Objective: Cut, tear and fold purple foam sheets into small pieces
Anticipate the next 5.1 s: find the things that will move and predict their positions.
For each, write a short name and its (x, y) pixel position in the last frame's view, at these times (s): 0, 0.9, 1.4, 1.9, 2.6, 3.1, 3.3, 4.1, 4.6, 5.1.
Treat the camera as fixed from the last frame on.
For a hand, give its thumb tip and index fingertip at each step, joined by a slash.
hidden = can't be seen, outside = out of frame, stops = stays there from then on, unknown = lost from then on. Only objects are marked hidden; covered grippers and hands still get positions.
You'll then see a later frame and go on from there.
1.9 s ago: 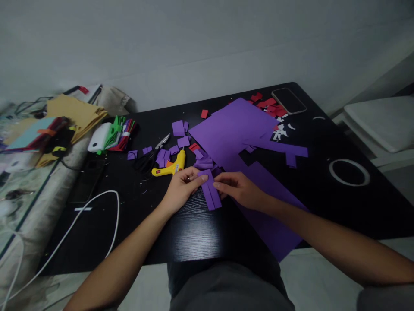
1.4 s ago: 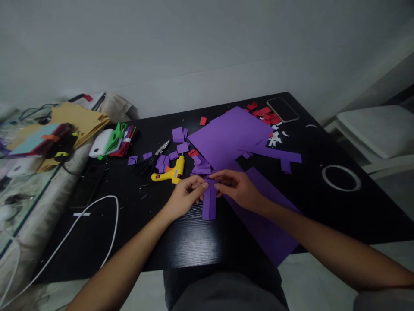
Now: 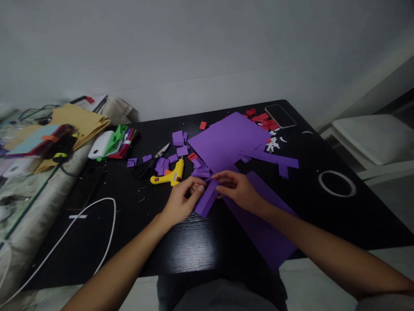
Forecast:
folded purple foam strip: (207, 198) (205, 214) (200, 209) (204, 210) (206, 212) (210, 214) (211, 216) (210, 215) (211, 212) (207, 210)
left hand: (204, 187)/(206, 187) (208, 205)/(212, 200) (206, 205)/(210, 196) (208, 206)/(211, 196) (208, 190)/(206, 194) (211, 191)/(208, 195) (212, 192)/(207, 194) (212, 194)/(208, 194) (211, 192)/(207, 194) (207, 206)/(215, 197)
right hand: (214, 189)/(211, 179) (211, 196)/(206, 190) (212, 196)/(207, 189) (210, 197)/(206, 191) (215, 195)/(213, 191) (213, 194)/(211, 193) (213, 194)/(212, 194) (217, 194)/(212, 196) (213, 193)/(208, 189) (211, 197)/(209, 192)

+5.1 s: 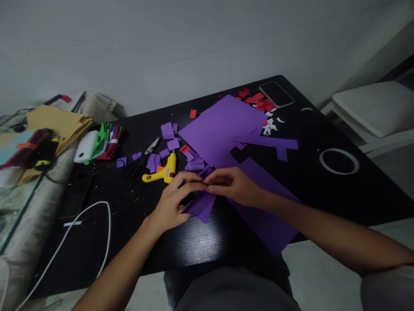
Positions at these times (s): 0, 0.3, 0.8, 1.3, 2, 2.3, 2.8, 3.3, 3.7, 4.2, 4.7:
folded purple foam strip: (202, 204) (200, 203) (202, 203) (203, 203) (209, 206) (208, 203) (209, 202) (213, 195) (213, 195) (211, 199) (208, 199)
left hand: (202, 201)/(209, 190) (201, 200)/(206, 189) (202, 198)/(204, 192) (202, 196)/(204, 190) (202, 196)/(204, 189) (202, 194)/(203, 187) (203, 196)/(206, 191) (202, 194)/(212, 185) stops
right hand: (206, 190)/(203, 185) (207, 191)/(205, 185) (205, 192)/(206, 187) (205, 190)/(205, 187) (206, 192)/(205, 185) (207, 189)/(207, 182) (206, 190)/(206, 184) (208, 183)/(210, 179) (207, 183)/(210, 176) (207, 185)/(210, 176) (207, 185)/(207, 178)

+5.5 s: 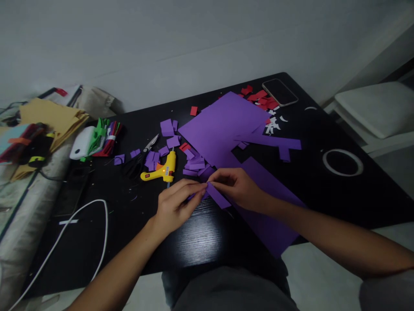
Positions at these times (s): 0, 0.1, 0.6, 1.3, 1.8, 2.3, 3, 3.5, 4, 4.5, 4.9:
folded purple foam strip: (215, 194) (215, 194) (213, 195) (212, 200) (215, 201) (216, 200) (211, 196) (210, 195) (203, 179) (197, 179) (200, 181)
left hand: (202, 194)/(208, 188) (202, 194)/(208, 188) (201, 193)/(205, 191) (202, 190)/(202, 189) (203, 194)/(208, 192) (203, 195)/(207, 189) (201, 191)/(207, 188) (201, 189)/(203, 179) (210, 198)/(203, 169) (209, 189)/(201, 178) (210, 191)/(204, 181)
right hand: (206, 186)/(207, 187) (206, 185)/(206, 184) (209, 186)/(208, 183) (207, 189)/(209, 184) (208, 189)/(209, 185) (208, 189)/(212, 183) (209, 186)/(209, 182) (208, 188)/(210, 184) (209, 182)/(215, 175) (209, 185)/(217, 178) (207, 189)/(214, 170)

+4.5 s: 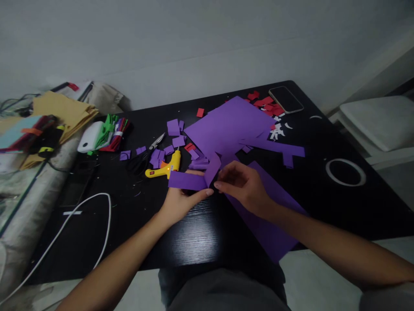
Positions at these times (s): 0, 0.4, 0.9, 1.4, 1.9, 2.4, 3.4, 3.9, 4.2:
folded purple foam strip: (201, 179) (204, 181) (203, 180) (203, 177) (202, 174) (208, 172) stops
left hand: (212, 189)/(205, 178) (213, 192)/(208, 181) (213, 192)/(209, 182) (213, 189)/(209, 185) (210, 182)/(207, 189) (202, 177)/(208, 179) (205, 186)/(206, 185) stops
right hand: (213, 186)/(221, 179) (211, 189)/(219, 171) (209, 189)/(213, 185) (211, 186)/(216, 190) (208, 191)/(209, 188) (210, 187)/(214, 185) (209, 188)/(213, 188) stops

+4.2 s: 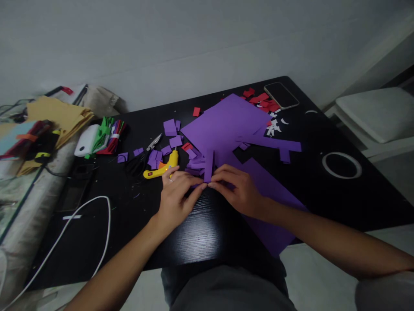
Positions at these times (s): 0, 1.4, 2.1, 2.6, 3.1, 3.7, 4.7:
left hand: (204, 185)/(203, 185) (201, 190)/(204, 187) (193, 187)/(201, 185) (201, 193)/(202, 189) (199, 185)/(200, 176) (202, 187)/(204, 178) (203, 185)/(202, 178)
right hand: (211, 183)/(210, 186) (213, 187)/(209, 188) (208, 192)/(207, 175) (207, 187)/(207, 180) (208, 186)/(206, 176) (210, 186)/(208, 175) (211, 185)/(210, 178)

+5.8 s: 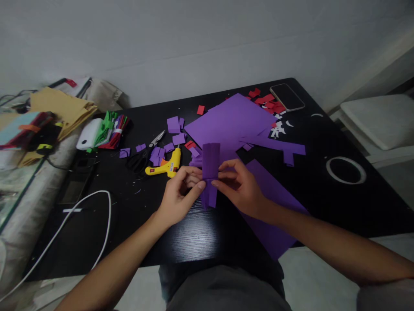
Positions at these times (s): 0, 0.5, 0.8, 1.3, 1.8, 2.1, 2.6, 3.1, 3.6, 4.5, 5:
folded purple foam strip: (210, 175) (209, 175) (210, 175) (209, 176) (209, 179) (209, 179) (211, 180) (210, 180) (207, 181) (199, 174) (211, 179)
left hand: (203, 183)/(202, 176) (205, 181)/(202, 182) (206, 181)/(203, 182) (205, 181)/(204, 182) (210, 184)/(208, 185) (209, 184)/(207, 185) (210, 184)/(207, 187) (209, 183)/(205, 187) (209, 182)/(204, 188) (197, 172)/(193, 178) (210, 183)/(205, 186)
right hand: (211, 183)/(219, 171) (210, 182)/(211, 179) (210, 185)/(212, 179) (213, 180)/(213, 177) (210, 184)/(213, 179) (211, 182)/(212, 182) (210, 184)/(211, 185) (211, 183)/(212, 183) (210, 183)/(211, 183) (214, 175)/(217, 180) (208, 183)/(212, 187)

